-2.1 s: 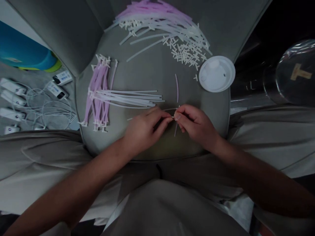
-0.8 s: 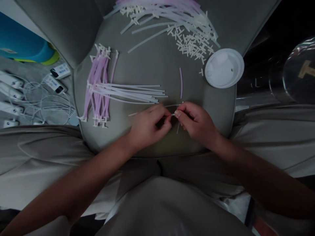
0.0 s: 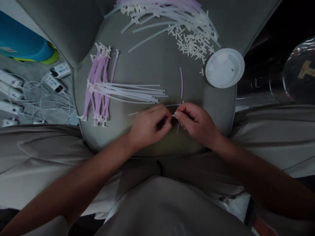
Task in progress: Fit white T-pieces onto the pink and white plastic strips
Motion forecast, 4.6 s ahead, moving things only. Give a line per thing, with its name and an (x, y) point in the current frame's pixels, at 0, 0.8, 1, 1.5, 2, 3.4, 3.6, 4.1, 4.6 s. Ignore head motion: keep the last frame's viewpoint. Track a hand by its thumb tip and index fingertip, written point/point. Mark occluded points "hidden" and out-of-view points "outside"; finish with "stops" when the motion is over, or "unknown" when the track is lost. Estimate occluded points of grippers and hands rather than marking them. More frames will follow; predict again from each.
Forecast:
left hand: (168, 118)/(168, 122) (168, 120)/(168, 124) (169, 120)/(169, 122) (173, 118)/(173, 116) (172, 120)/(172, 120) (173, 118)/(173, 114) (173, 117)/(175, 114) (169, 115)/(171, 114) (170, 116)/(172, 115)

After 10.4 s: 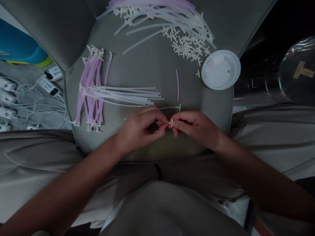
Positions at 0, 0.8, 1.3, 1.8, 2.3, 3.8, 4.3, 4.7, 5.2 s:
pink plastic strip: (162, 123) (162, 123) (162, 123) (163, 121) (162, 122) (162, 125) (164, 125) (162, 121) (162, 115)
left hand: (165, 123)/(166, 125) (165, 125)/(166, 126) (166, 125)/(167, 126) (166, 123)/(168, 121) (166, 124)/(167, 125) (167, 127)/(169, 128) (167, 127)/(170, 129) (167, 124)/(169, 120) (167, 117)/(166, 114)
right hand: (169, 123)/(171, 131) (169, 124)/(169, 131) (169, 124)/(171, 131) (167, 126)/(171, 129) (169, 125)/(171, 131) (171, 128)/(174, 132) (171, 128)/(175, 134) (171, 126)/(173, 129) (171, 121)/(175, 123)

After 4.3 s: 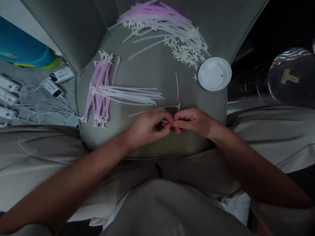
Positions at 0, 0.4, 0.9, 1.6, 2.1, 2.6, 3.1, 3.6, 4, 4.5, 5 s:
white T-piece: (172, 123) (174, 119) (175, 115) (169, 144) (190, 120) (185, 132) (184, 130) (183, 136) (182, 136) (185, 136) (184, 144)
pink plastic strip: (165, 122) (163, 117) (163, 112) (169, 128) (170, 95) (178, 128) (168, 130) (165, 133) (164, 134) (169, 134) (168, 142)
left hand: (168, 123)/(171, 125) (168, 120)/(169, 117) (168, 113)/(167, 112) (173, 115)/(170, 111) (147, 81)/(147, 82) (178, 136)/(188, 126) (176, 129)/(178, 129) (176, 136)/(174, 135) (174, 136)/(173, 137) (177, 136)/(178, 136) (174, 143)/(175, 146)
right hand: (171, 124)/(175, 130) (171, 122)/(173, 125) (172, 116)/(175, 119) (162, 159)/(172, 150) (185, 122)/(186, 132) (187, 134)/(185, 142) (179, 131)/(182, 141) (177, 139)/(181, 147) (178, 140)/(181, 148) (181, 137)/(183, 148) (179, 146)/(184, 156)

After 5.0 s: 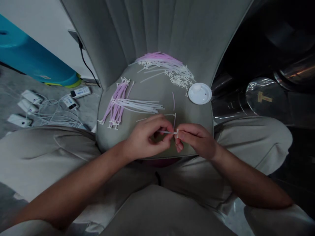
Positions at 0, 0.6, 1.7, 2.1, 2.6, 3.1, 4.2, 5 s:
white T-piece: (177, 133) (176, 135) (176, 136) (176, 137) (177, 135) (177, 131) (191, 113) (268, 90)
pink plastic strip: (166, 132) (166, 134) (165, 136) (164, 136) (166, 134) (168, 131) (179, 120) (223, 105)
left hand: (170, 134)/(171, 135) (171, 134)/(172, 137) (172, 137)/(172, 139) (172, 136)/(172, 138) (172, 135)/(173, 136) (175, 132)/(174, 133) (184, 128)/(177, 134) (177, 110)/(172, 103)
right hand: (173, 132)/(177, 145) (173, 134)/(178, 146) (173, 136)/(178, 146) (173, 135)/(179, 146) (174, 134)/(179, 145) (176, 132)/(180, 142) (188, 114)/(189, 114) (277, 90)/(261, 86)

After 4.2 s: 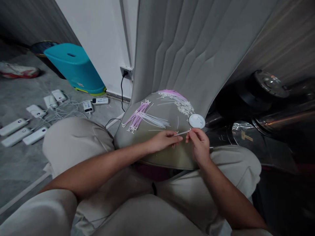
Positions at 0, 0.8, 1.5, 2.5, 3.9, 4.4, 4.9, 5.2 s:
white T-piece: (190, 130) (230, 124) (216, 134) (207, 131) (199, 138) (196, 137) (193, 135) (193, 136)
pink plastic strip: (182, 134) (209, 129) (213, 154) hidden hidden hidden (190, 159) (193, 161)
pink plastic strip: (178, 122) (177, 121) (184, 128) (200, 134) (192, 139) (192, 138) (190, 137) hidden
left hand: (185, 138)/(178, 144) (178, 129)/(175, 124) (177, 127)/(177, 125) (197, 136)/(201, 138) (191, 142)/(196, 145) (193, 142)/(196, 148) stops
right hand: (188, 130)/(188, 132) (232, 125)/(227, 122) (218, 131)/(217, 133) (216, 121)/(205, 131) (206, 131)/(200, 138) (203, 130)/(198, 134) (199, 127)/(196, 134) (198, 128)/(196, 135)

